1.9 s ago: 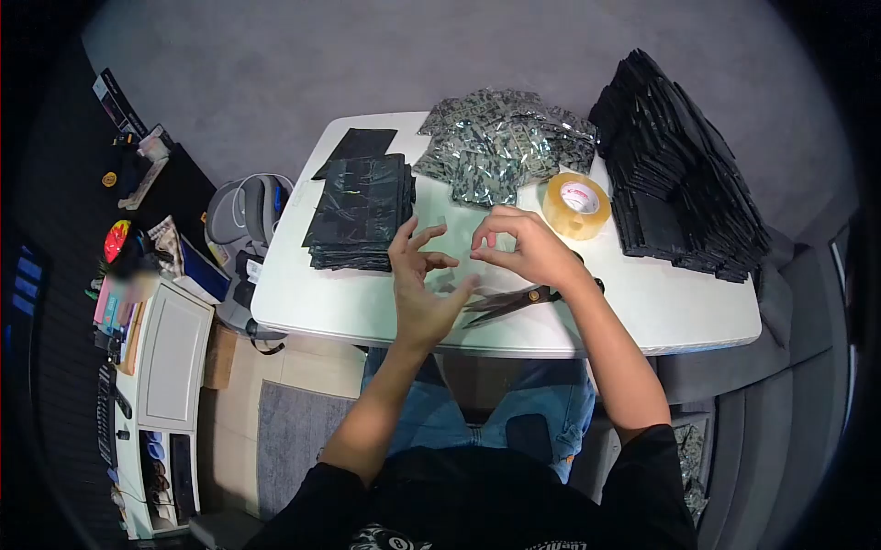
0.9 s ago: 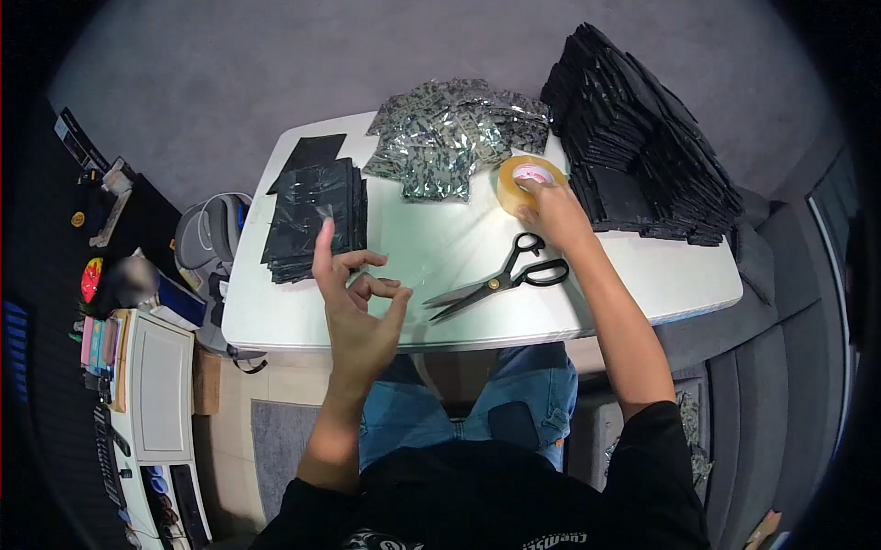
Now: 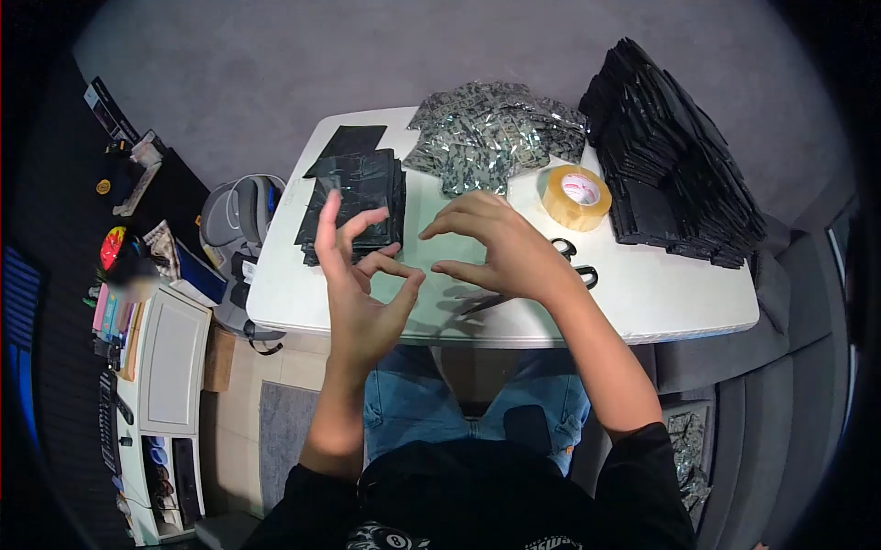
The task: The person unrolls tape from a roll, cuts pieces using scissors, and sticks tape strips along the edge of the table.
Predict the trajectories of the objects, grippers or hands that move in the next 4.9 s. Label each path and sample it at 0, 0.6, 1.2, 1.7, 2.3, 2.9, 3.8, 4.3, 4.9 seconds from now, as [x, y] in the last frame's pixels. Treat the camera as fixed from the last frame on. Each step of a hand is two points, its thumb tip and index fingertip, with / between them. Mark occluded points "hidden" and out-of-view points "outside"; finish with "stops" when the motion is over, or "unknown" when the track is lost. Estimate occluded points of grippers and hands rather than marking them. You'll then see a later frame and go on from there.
black scissors: [504, 297] [504, 297] [504, 297] [528, 287] [511, 337] [464, 367] [447, 326] stops
left hand: [418, 275]/[331, 195] [420, 281]/[338, 207] [399, 266]/[324, 204] [380, 261]/[318, 203] stops
right hand: [442, 266]/[434, 237] [447, 267]/[449, 257] [551, 259]/[542, 240] [573, 282]/[552, 259] [562, 346]/[549, 317] [465, 414]/[455, 396] [438, 369]/[430, 351] [444, 359]/[428, 349] [437, 354]/[428, 354]

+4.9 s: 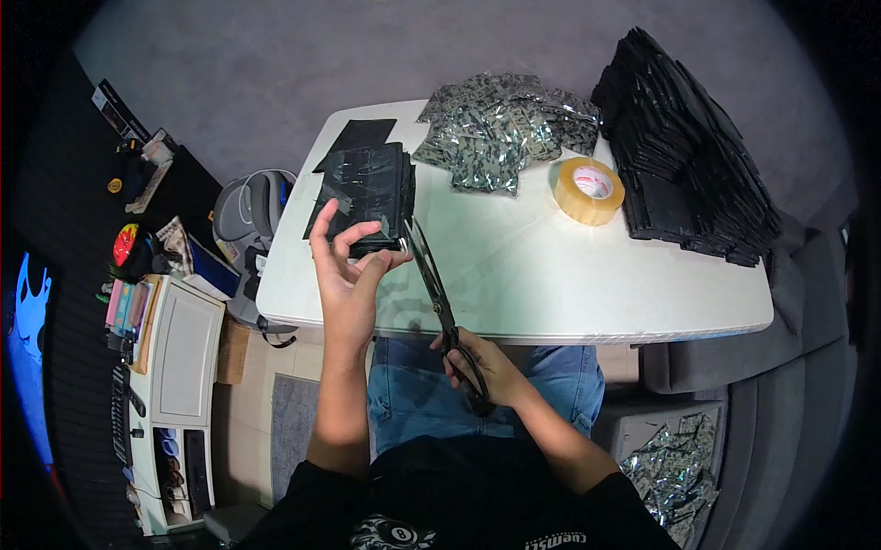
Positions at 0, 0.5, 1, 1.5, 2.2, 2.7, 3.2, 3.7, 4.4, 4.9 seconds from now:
black scissors: [445, 319] [445, 317] [447, 318] [449, 322] [491, 340] [552, 310] [540, 301] [489, 338] [478, 304] [477, 303]
left hand: [384, 254]/[333, 203] [383, 254]/[336, 202] [384, 256]/[335, 202] [402, 246]/[329, 185] [393, 256]/[346, 196] [463, 283]/[407, 224] [436, 258]/[383, 188] [426, 237]/[371, 171] stops
right hand: [443, 350]/[434, 350] [444, 351]/[437, 352] [444, 352]/[440, 355] [448, 362]/[443, 356] [528, 380]/[536, 335] [580, 353]/[585, 306] [540, 363]/[528, 342] [492, 385]/[483, 378] [480, 344]/[473, 347] [482, 339]/[477, 347]

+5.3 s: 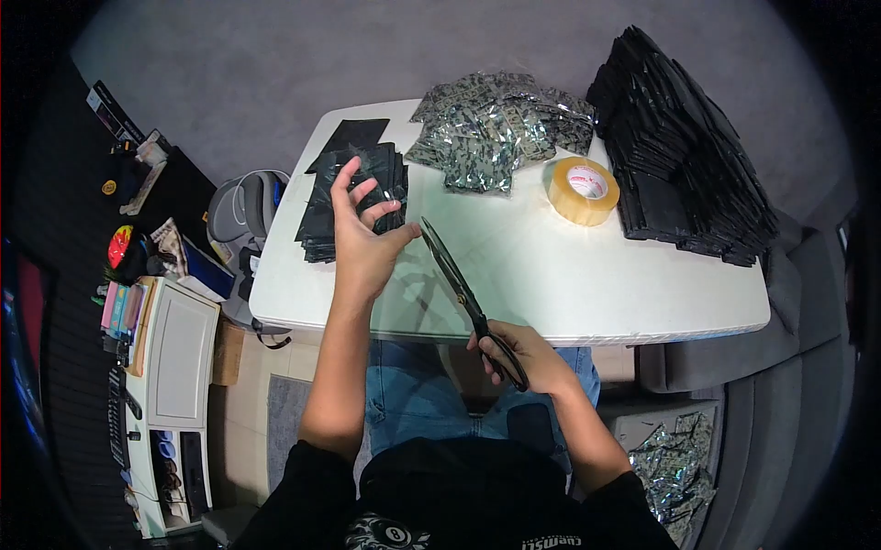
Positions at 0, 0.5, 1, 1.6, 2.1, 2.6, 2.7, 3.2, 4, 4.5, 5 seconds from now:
black scissors: [469, 305] [469, 304] [471, 303] [466, 287] [448, 258] [446, 260] [451, 265] [491, 272] stops
left hand: [418, 232]/[359, 162] [418, 232]/[357, 162] [418, 231]/[356, 162] [390, 221]/[306, 158] [385, 263]/[304, 208] [429, 284]/[349, 213] [449, 286]/[369, 208] [532, 333]/[495, 249] [568, 343]/[598, 307] [574, 354]/[619, 327] [585, 347]/[633, 331]
right hand: [477, 337]/[472, 349] [476, 340]/[474, 351] [475, 337]/[476, 352] [466, 320]/[477, 334] [459, 291]/[488, 280] [475, 293]/[492, 267] [481, 301]/[492, 270] [535, 362]/[537, 344] [560, 353]/[558, 350] [564, 348]/[560, 346] [559, 345]/[555, 348]

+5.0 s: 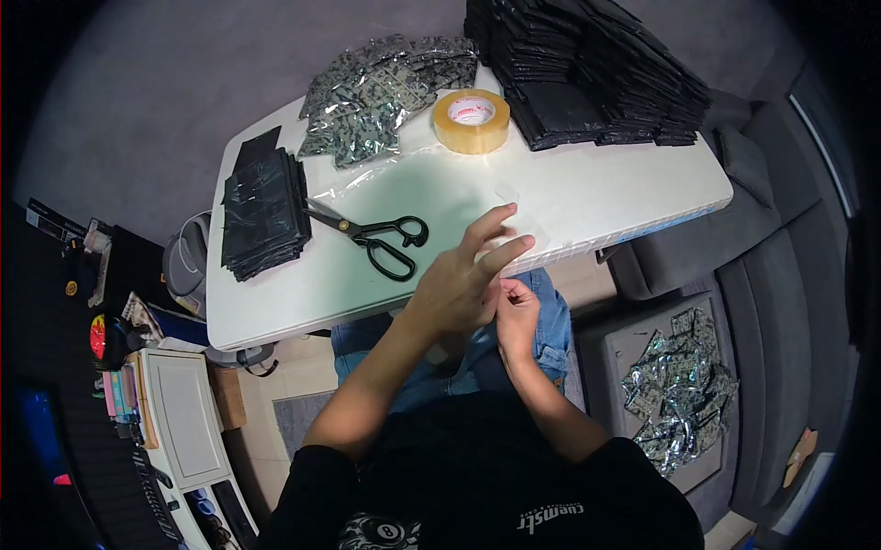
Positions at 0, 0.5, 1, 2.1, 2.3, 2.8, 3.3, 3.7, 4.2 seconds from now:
left hand: [500, 273]/[533, 238] [445, 262]/[378, 180] [435, 281]/[375, 211] [466, 287]/[458, 228] [471, 286]/[466, 235] [471, 282]/[469, 236] [442, 267]/[407, 207] [435, 289]/[411, 236] [439, 298]/[416, 243]
right hand: [491, 281]/[489, 284] [492, 277]/[503, 297] [464, 291]/[467, 279] [474, 293]/[473, 291] [475, 290]/[488, 292] [476, 286]/[500, 298] [464, 301]/[484, 310] [457, 292]/[457, 267] [455, 308]/[454, 302]

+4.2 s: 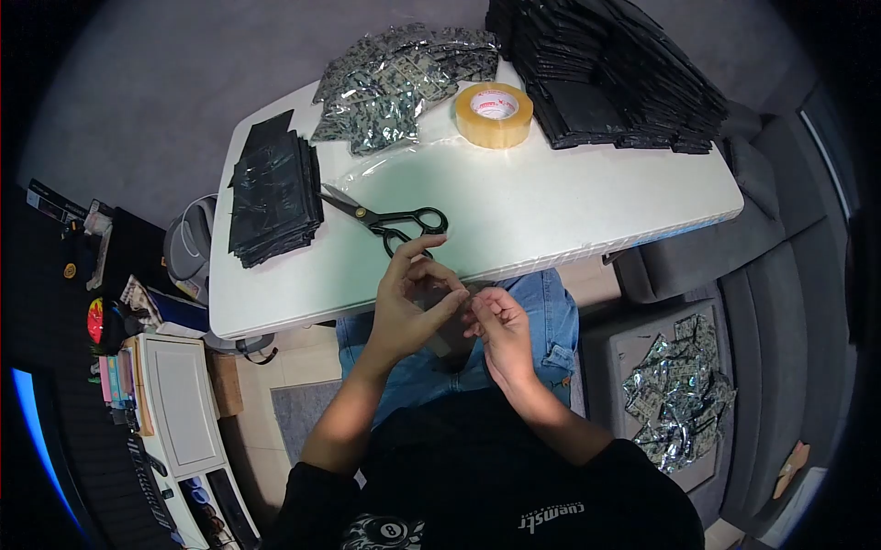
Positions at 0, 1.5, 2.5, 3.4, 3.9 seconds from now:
left hand: [460, 294]/[440, 236] [469, 286]/[484, 244] [427, 260]/[431, 235] [428, 285]/[427, 252] [451, 296]/[451, 283]

